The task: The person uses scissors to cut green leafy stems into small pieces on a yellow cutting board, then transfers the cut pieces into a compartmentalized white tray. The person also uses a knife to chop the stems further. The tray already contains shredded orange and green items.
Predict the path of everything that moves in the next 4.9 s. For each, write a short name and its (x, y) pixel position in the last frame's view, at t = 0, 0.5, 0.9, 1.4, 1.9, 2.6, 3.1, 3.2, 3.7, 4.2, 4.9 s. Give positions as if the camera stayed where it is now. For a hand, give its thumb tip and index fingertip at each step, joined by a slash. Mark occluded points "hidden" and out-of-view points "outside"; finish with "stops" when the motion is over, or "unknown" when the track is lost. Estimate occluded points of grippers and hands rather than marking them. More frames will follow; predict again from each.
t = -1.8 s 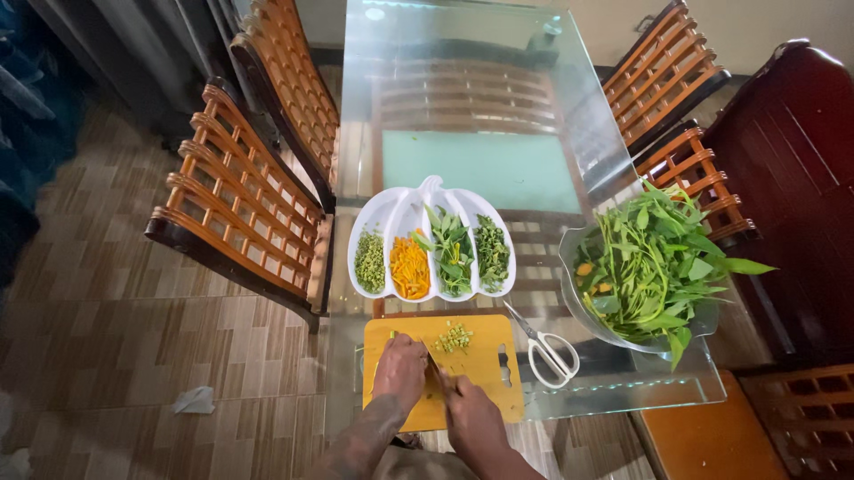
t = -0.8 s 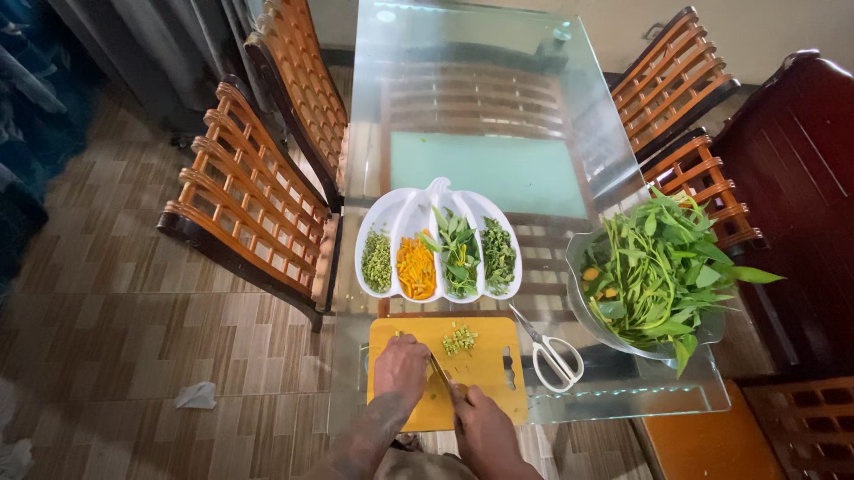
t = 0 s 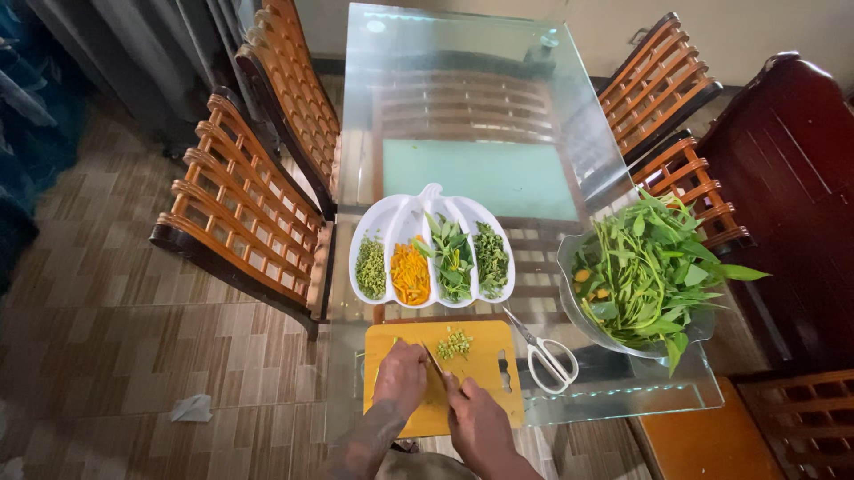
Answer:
bunch of green stems: (399, 352) (390, 357) (394, 354) (396, 354) (400, 351) (395, 353) (396, 360) (388, 364) (385, 366) stops

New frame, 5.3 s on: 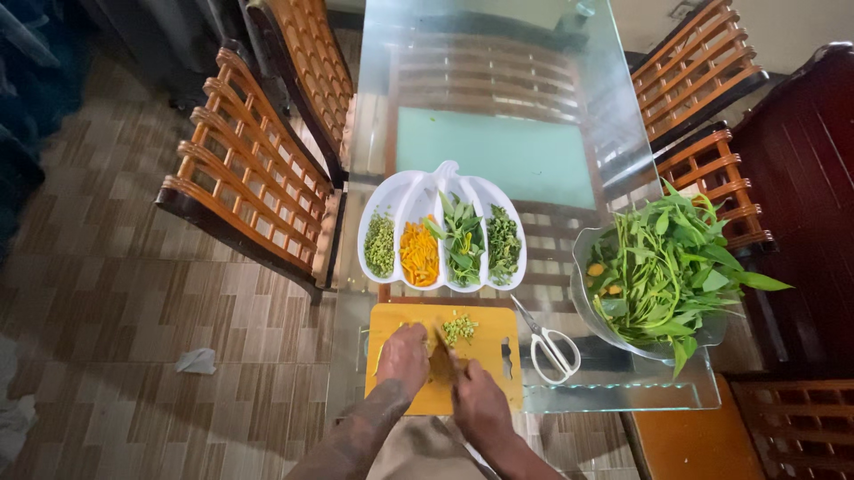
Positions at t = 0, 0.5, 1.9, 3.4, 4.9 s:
left hand: (419, 344)/(422, 339) (417, 342)/(424, 339) (417, 340)/(418, 344) (421, 351)/(419, 345) (444, 342)/(441, 330)
right hand: (455, 385)/(451, 358) (453, 397)/(446, 359) (445, 391)/(437, 354) (459, 390)/(450, 354) (479, 373)/(466, 341)

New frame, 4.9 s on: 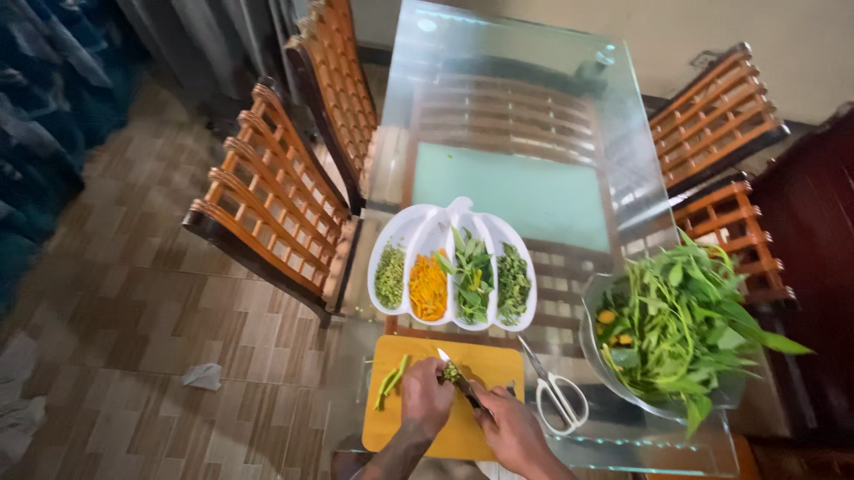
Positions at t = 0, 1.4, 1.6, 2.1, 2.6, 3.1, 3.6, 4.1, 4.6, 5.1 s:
kitchen knife: (459, 377) (486, 367) (474, 387) (461, 409) (460, 403) (455, 393) (429, 321) (421, 289) (471, 405) (483, 416)
bunch of green stems: (391, 381) (391, 381) (391, 381) (391, 381) (391, 381) (391, 381) (391, 381) (391, 381) (395, 357) hidden
pile of chopped stem pieces: (451, 373) (454, 380) (454, 380) (450, 389) (447, 386) (446, 378) (411, 302) (390, 261) (392, 274) (392, 274)
left hand: (448, 380)/(445, 367) (442, 401)/(435, 354) (441, 398)/(442, 369) (439, 395)/(444, 367) (439, 398)/(440, 365) (439, 379)/(444, 366) (412, 300)/(410, 294) (392, 270)/(396, 267) (403, 373)/(403, 375) (421, 379)/(416, 376)
right hand: (481, 416)/(469, 382) (503, 398)/(494, 367) (503, 418)/(486, 383) (469, 448)/(473, 411) (471, 443)/(475, 405) (466, 436)/(462, 398) (439, 347)/(437, 320) (428, 311)/(427, 288) (484, 440)/(482, 402) (495, 459)/(495, 424)

